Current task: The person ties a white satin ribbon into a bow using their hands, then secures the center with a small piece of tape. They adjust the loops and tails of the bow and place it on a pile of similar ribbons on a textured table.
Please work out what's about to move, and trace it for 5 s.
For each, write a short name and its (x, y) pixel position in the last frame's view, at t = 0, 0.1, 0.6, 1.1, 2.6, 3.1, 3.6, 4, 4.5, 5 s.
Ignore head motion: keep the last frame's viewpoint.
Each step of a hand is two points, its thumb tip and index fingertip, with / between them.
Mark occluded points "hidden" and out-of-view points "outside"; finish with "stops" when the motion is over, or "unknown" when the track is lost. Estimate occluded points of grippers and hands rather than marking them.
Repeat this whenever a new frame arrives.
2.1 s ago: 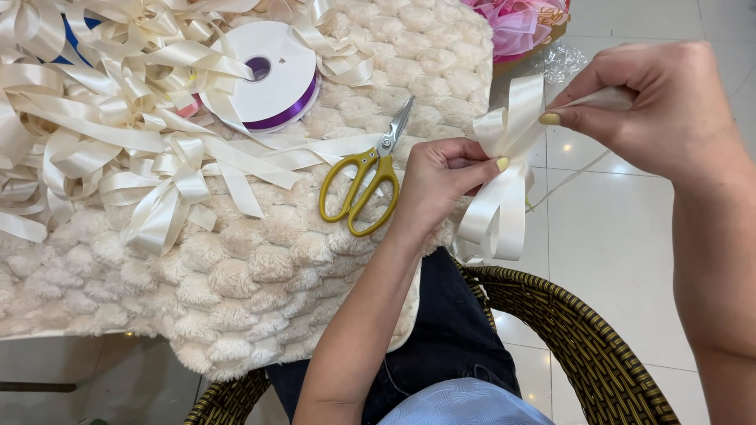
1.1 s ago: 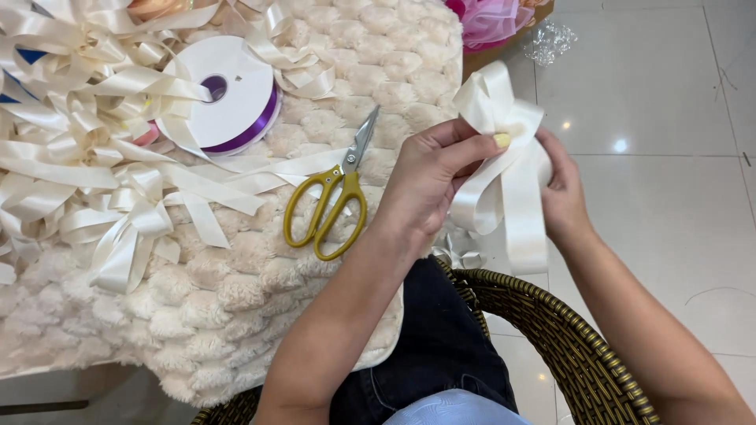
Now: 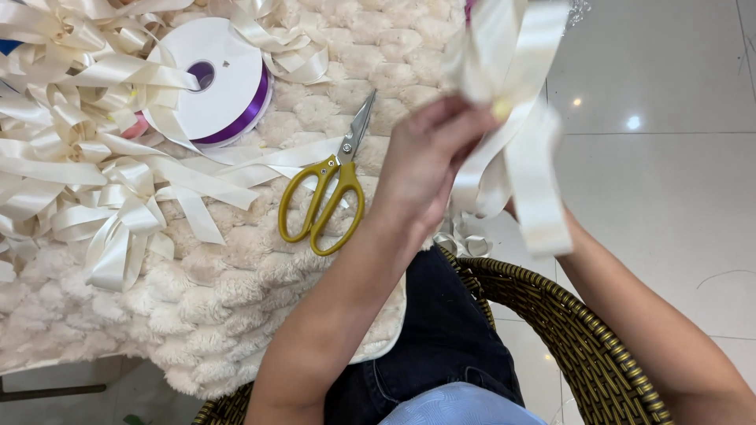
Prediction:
white satin ribbon bow: (506, 112) (488, 169) (492, 194) (472, 202) (482, 191) (503, 213) (481, 160) (467, 129) (411, 119) (484, 154)
left hand: (502, 118)/(491, 113) (484, 165)/(477, 158) (490, 199)/(480, 192) (468, 208)/(460, 199) (477, 194)/(463, 187) (502, 223)/(494, 208) (483, 168)/(469, 163) (464, 136)/(452, 144) (412, 122)/(400, 120) (463, 177)/(461, 157)
right hand: (485, 190)/(484, 183) (485, 190)/(480, 186) (478, 227)/(472, 218) (538, 156)/(515, 156) (505, 205)/(499, 190) (510, 217)/(513, 212) (566, 155)/(536, 133) (465, 214)/(471, 165) (509, 257)/(505, 245) (543, 148)/(523, 173)

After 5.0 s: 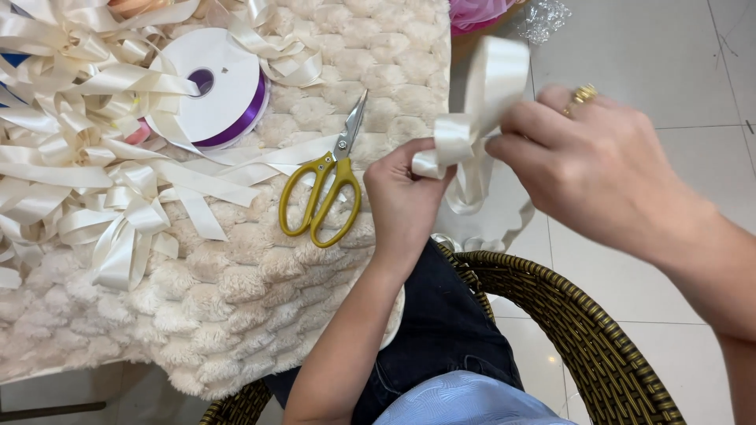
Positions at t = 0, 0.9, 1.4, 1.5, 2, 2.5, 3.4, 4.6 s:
white satin ribbon bow: (472, 136) (465, 168) (468, 201) (469, 215) (472, 207) (477, 215) (487, 214) (449, 171)
left hand: (455, 161)/(452, 142) (469, 173)/(463, 171) (456, 205)/(443, 202) (459, 216)/(458, 208) (466, 209)/(447, 211) (473, 224)/(467, 210) (475, 223)/(470, 217) (442, 179)/(431, 166)
right hand: (526, 125)/(510, 151) (476, 152)/(492, 149) (523, 176)/(525, 195) (531, 188)/(527, 204) (655, 242)/(645, 277) (498, 231)/(509, 220) (516, 213)/(558, 165) (594, 176)/(584, 170)

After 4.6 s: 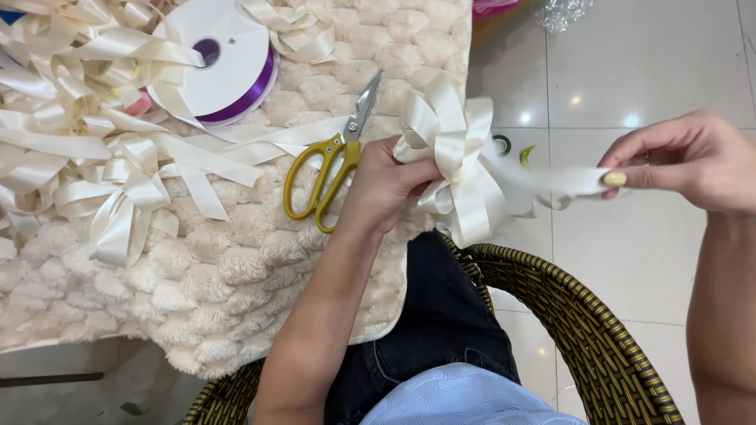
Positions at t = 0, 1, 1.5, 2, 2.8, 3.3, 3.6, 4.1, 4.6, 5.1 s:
white satin ribbon bow: (458, 163) (479, 159) (467, 158) (456, 156) (486, 199) (489, 205) (493, 204) (481, 201) (488, 198) (496, 185)
left hand: (452, 172)/(441, 157) (478, 163)/(466, 151) (461, 170)/(448, 156) (451, 163)/(433, 152) (475, 200)/(477, 179) (477, 215)/(477, 190) (487, 210)/(482, 191) (478, 204)/(467, 187) (489, 202)/(481, 180) (487, 192)/(478, 180)
right hand: (609, 176)/(598, 169) (501, 137)/(497, 131) (488, 139)/(480, 134) (490, 143)/(478, 127) (547, 198)/(521, 202) (564, 183)/(526, 208) (554, 189)/(527, 212) (524, 213)/(504, 203) (500, 202)/(492, 194) (509, 188)/(500, 170)

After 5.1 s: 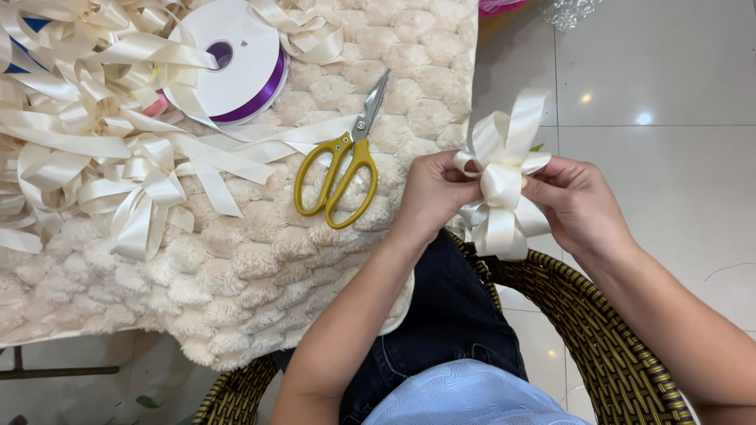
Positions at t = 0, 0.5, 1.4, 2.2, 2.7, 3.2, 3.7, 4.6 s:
white satin ribbon bow: (502, 181) (505, 181) (508, 190) (263, 62) (240, 118) (240, 148) (243, 169) (208, 171)
yellow-handled scissors: (351, 148) (351, 148) (351, 148) (351, 148) (351, 148) (374, 164) (458, 183) (318, 103)
left hand: (493, 188)/(484, 176) (492, 194)/(485, 177) (499, 203)/(496, 178) (246, 65)/(250, 36) (229, 124)/(231, 109) (227, 153)/(220, 133) (216, 170)/(218, 145) (170, 173)/(189, 150)
right hand: (516, 183)/(507, 165) (520, 183)/(523, 165) (519, 194)/(513, 177) (571, 104)/(573, 112) unknown

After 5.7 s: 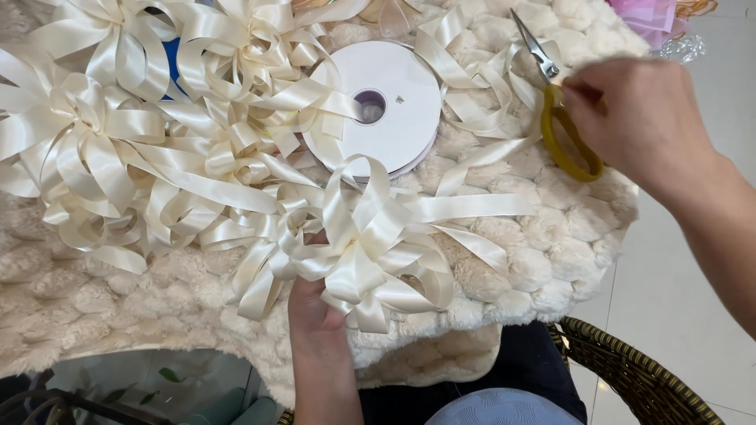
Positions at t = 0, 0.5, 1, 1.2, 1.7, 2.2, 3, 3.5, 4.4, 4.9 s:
white satin ribbon bow: (364, 254) (386, 250) (595, 263) (650, 273) (679, 291) (718, 363) (710, 405) (657, 338) (676, 358) (677, 349)
yellow-handled scissors: (559, 100) (568, 118) stops
loose length of white satin ribbon: (482, 89) (502, 105) (677, 322) (731, 361) outside outside (755, 395) (644, 322) outside (622, 288)
left hand: (327, 255)/(344, 215) (357, 258)/(368, 214) (573, 276)/(570, 227) (630, 280)/(612, 257) (657, 282)/(645, 256) (652, 343)/(683, 340) (683, 410)/(698, 409) (631, 340)/(653, 305) (646, 346)/(661, 315) (695, 393)/(708, 353)
right hand: (569, 85)/(568, 96) (524, 49)/(522, 48) (714, 318)/(717, 282) (657, 348)/(692, 320) (716, 360)/(713, 329) outside/(709, 418) (701, 344)/(693, 331) (714, 323)/(698, 298) (742, 381)/(692, 337) (690, 306)/(656, 290)

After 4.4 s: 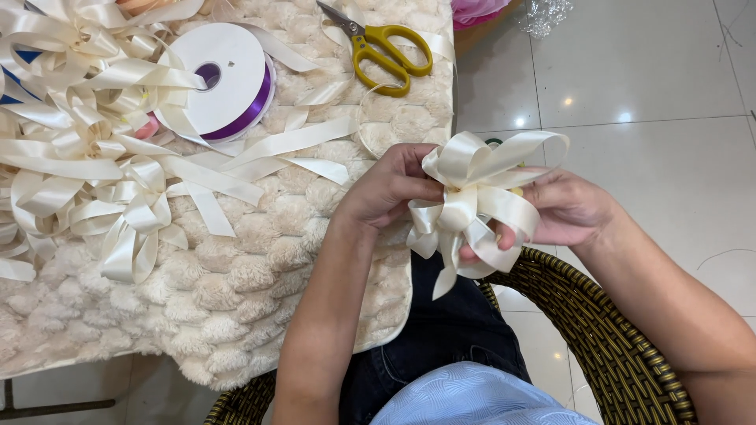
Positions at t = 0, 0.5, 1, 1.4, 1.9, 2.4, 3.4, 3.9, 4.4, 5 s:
white satin ribbon bow: (472, 201) (487, 202) (495, 215) (497, 242) (485, 214) (476, 251) (503, 254) (499, 213) (506, 224) (496, 165)
loose length of white satin ribbon: (372, 124) (372, 130) (483, 152) (518, 171) (518, 130) (534, 144) (547, 144) hidden hidden hidden
left hand: (450, 200)/(458, 172) (470, 212)/(472, 177) (452, 211)/(477, 208) (446, 237)/(494, 233) (476, 230)/(482, 217) (453, 252)/(462, 223) (484, 258)/(490, 225) (490, 211)/(495, 185) (493, 223)/(503, 199) (566, 224)/(557, 196)
right hand: (519, 200)/(473, 176) (509, 173)/(486, 172) (487, 121)/(474, 139) (514, 131)/(517, 161) (520, 82)/(523, 112) (558, 74)/(556, 104) (573, 74)/(590, 103) (498, 227)/(471, 189) (517, 209)/(507, 197) (524, 180)/(534, 172)

